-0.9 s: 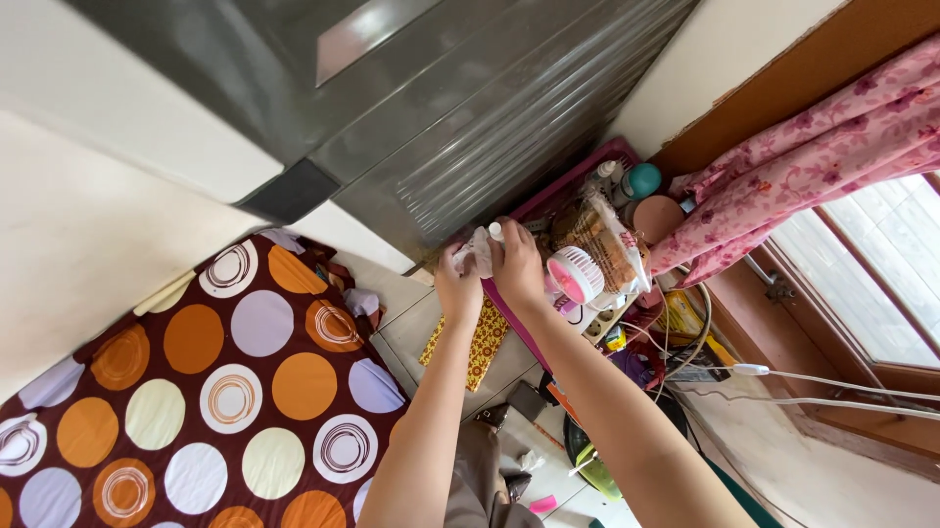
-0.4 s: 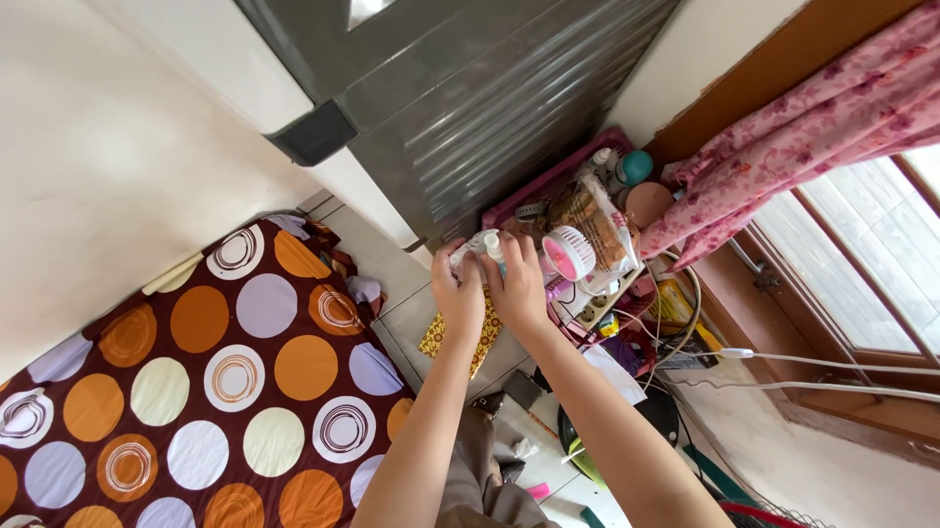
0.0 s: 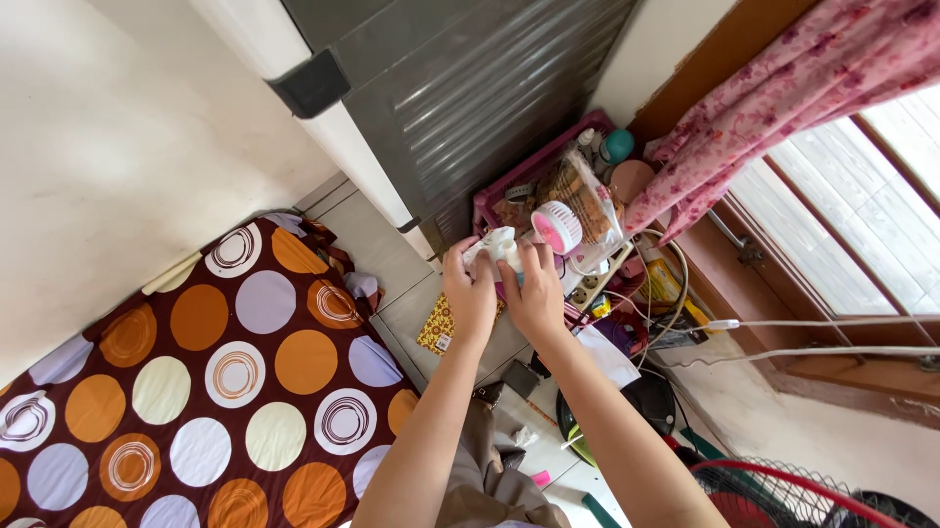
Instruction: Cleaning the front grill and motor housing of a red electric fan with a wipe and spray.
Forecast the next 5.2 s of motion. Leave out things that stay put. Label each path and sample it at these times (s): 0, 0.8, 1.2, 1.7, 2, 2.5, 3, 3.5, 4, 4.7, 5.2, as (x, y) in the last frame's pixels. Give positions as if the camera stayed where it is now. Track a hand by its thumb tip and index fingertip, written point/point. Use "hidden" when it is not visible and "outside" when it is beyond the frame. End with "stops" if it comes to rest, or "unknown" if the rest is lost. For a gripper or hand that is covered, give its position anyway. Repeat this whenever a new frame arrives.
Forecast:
crumpled white wipe: (489, 245) (600, 350) (685, 421) outside outside outside outside outside outside outside outside
small blue spray bottle with white nozzle: (513, 263) (621, 381) (699, 463) outside outside outside outside outside outside outside outside
left hand: (482, 253)/(478, 241) (591, 350)/(589, 336) (675, 419)/(677, 403) outside outside outside outside outside outside outside outside
right hand: (503, 265)/(520, 241) (609, 378)/(632, 364) (689, 451)/(711, 443) outside outside outside outside outside outside outside outside

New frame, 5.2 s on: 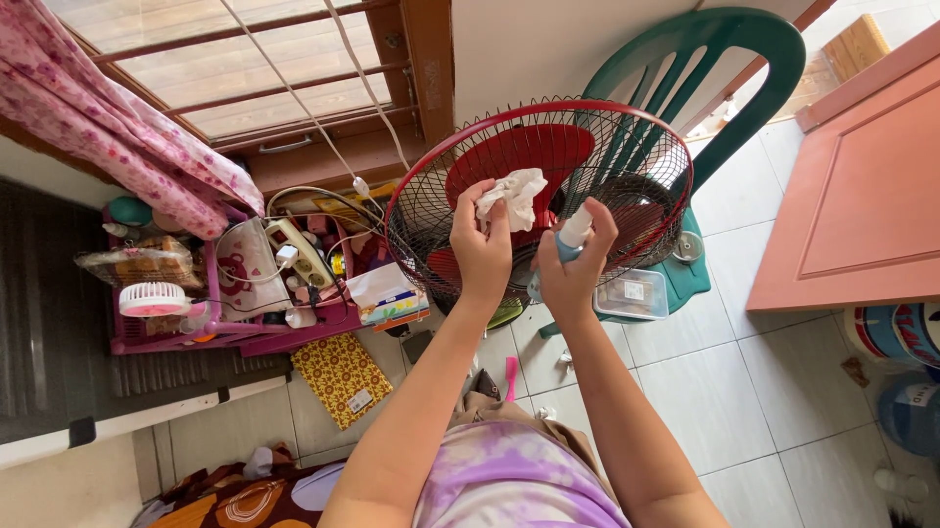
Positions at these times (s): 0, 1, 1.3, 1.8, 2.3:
crumpled white wipe: (513, 198) (453, 215) (415, 221) (347, 245) (335, 246)
small blue spray bottle with white nozzle: (567, 241) (493, 246) (448, 247) (383, 254) (365, 254)
left hand: (501, 199)/(493, 184) (441, 218)/(433, 203) (405, 231)/(400, 216) (346, 251)/(332, 242) (332, 254)/(320, 246)
right hand: (548, 235)/(588, 203) (475, 249)/(501, 226) (432, 246)/(444, 228) (371, 255)/(379, 239) (352, 256)/(359, 237)

